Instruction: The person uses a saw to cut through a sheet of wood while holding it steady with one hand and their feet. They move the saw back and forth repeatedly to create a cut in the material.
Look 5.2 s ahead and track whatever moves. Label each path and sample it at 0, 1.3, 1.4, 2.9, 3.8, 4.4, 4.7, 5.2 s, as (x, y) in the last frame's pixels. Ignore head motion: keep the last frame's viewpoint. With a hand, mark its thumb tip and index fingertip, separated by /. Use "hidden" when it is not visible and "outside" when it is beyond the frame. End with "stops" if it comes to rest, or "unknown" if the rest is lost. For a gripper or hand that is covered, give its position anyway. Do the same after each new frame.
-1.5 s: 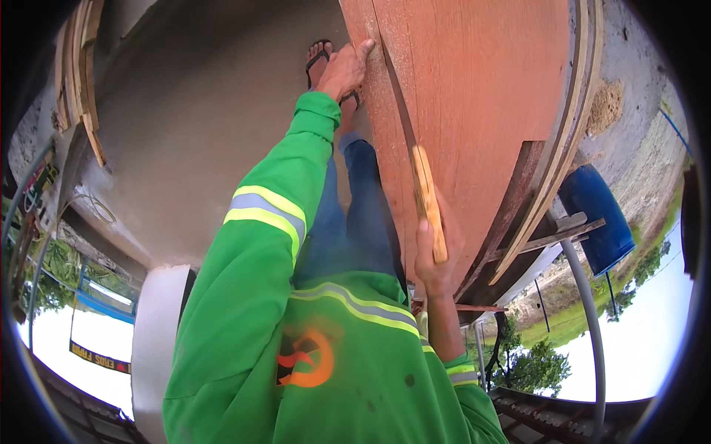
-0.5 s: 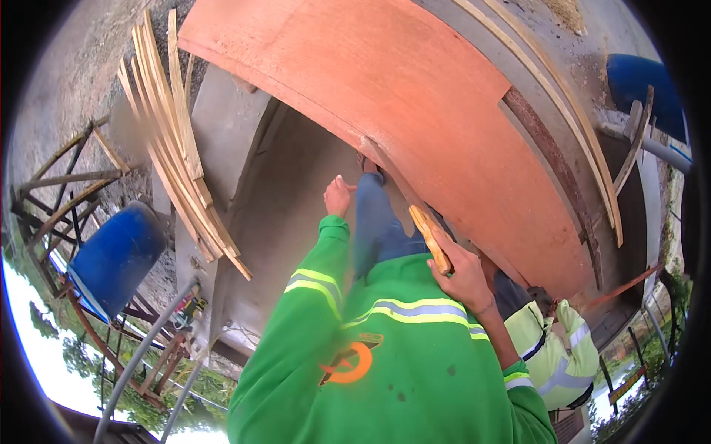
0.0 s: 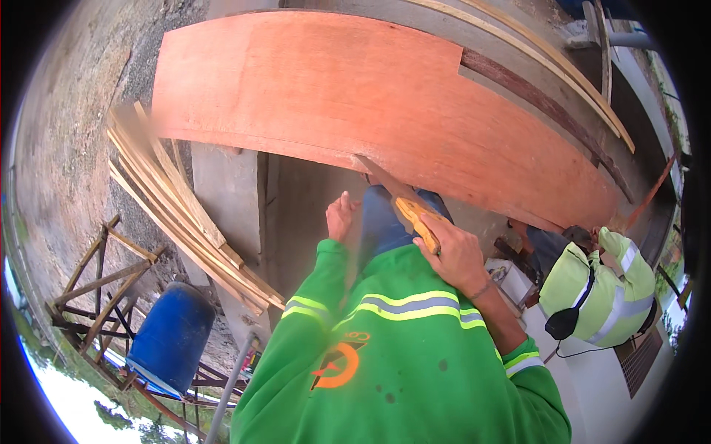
hand saw with yellow wooden handle: (400, 198) (357, 200) (342, 198) (295, 188) (293, 161) (390, 217) (395, 211) (378, 205)
left hand: (345, 198)/(354, 207) (344, 220)/(346, 193) (319, 225)/(328, 184) (264, 178)/(272, 174) (279, 141)/(281, 137) (390, 187)/(387, 177) (408, 190)/(406, 172) (389, 185)/(393, 176)
right hand: (418, 244)/(425, 216) (471, 265)/(461, 244) (460, 272)/(474, 263) (422, 246)/(422, 245) (429, 264)/(428, 261) (417, 247)/(429, 223) (415, 234)/(420, 210) (385, 220)/(378, 198)

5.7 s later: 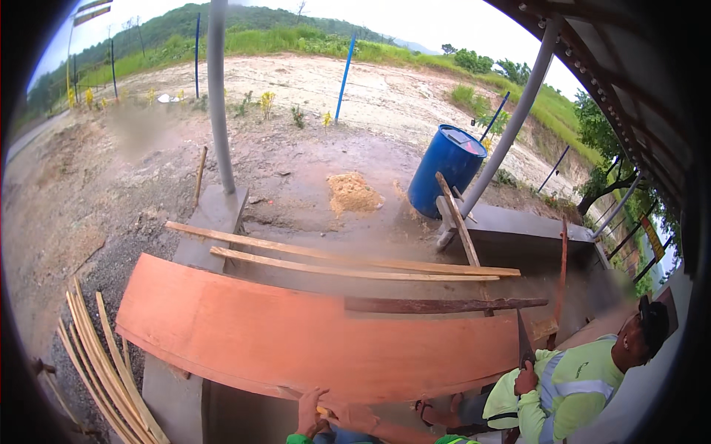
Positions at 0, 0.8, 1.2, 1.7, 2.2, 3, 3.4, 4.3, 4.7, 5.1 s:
hand saw with yellow wooden handle: (317, 408) (319, 403) (307, 397) (294, 410) (296, 401) (299, 392) (299, 389) (287, 387) (293, 389) (294, 386)
left hand: (331, 404)/(323, 389) (321, 405)/(324, 387) (314, 393)/(314, 383) (301, 402)/(297, 393) (314, 393)/(308, 396) (312, 380)/(308, 387) (323, 376)/(317, 379) (298, 379)/(293, 378) (306, 381)/(300, 381) (315, 376)/(309, 381)
right hand: (323, 418)/(320, 405) (317, 407)/(322, 397) (307, 404)/(310, 394) (297, 420)/(294, 412) (308, 415)/(302, 394) (303, 396)/(300, 387) (317, 393)/(312, 384) (291, 391)/(289, 382) (300, 394)/(299, 386) (312, 390)/(310, 382)

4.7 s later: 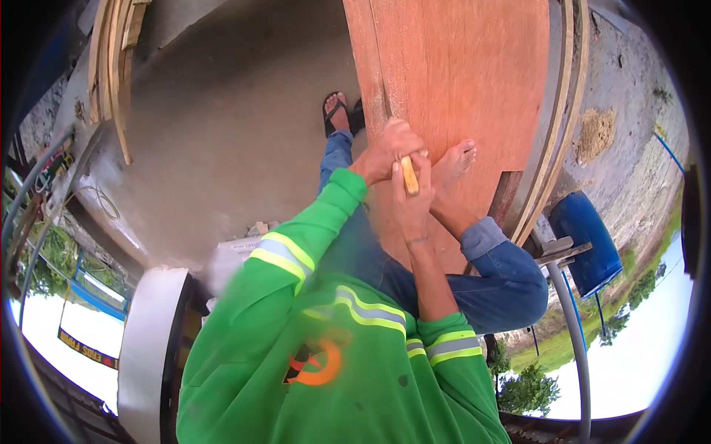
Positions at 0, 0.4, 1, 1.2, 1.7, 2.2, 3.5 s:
hand saw with yellow wooden handle: (400, 144) (409, 149) (404, 173) (405, 187) (402, 144) (407, 145) (404, 157)
left hand: (422, 167)/(419, 157) (435, 188)/(424, 181) (426, 198)/(423, 191) (431, 231)/(432, 224) (423, 160)/(419, 152) (432, 192)/(420, 187) (426, 181)/(425, 172)
right hand: (397, 166)/(409, 156) (410, 193)/(423, 181) (404, 208)/(420, 192) (408, 245)/(423, 231) (399, 162)/(411, 151) (405, 172)/(414, 163) (405, 199)/(417, 187)

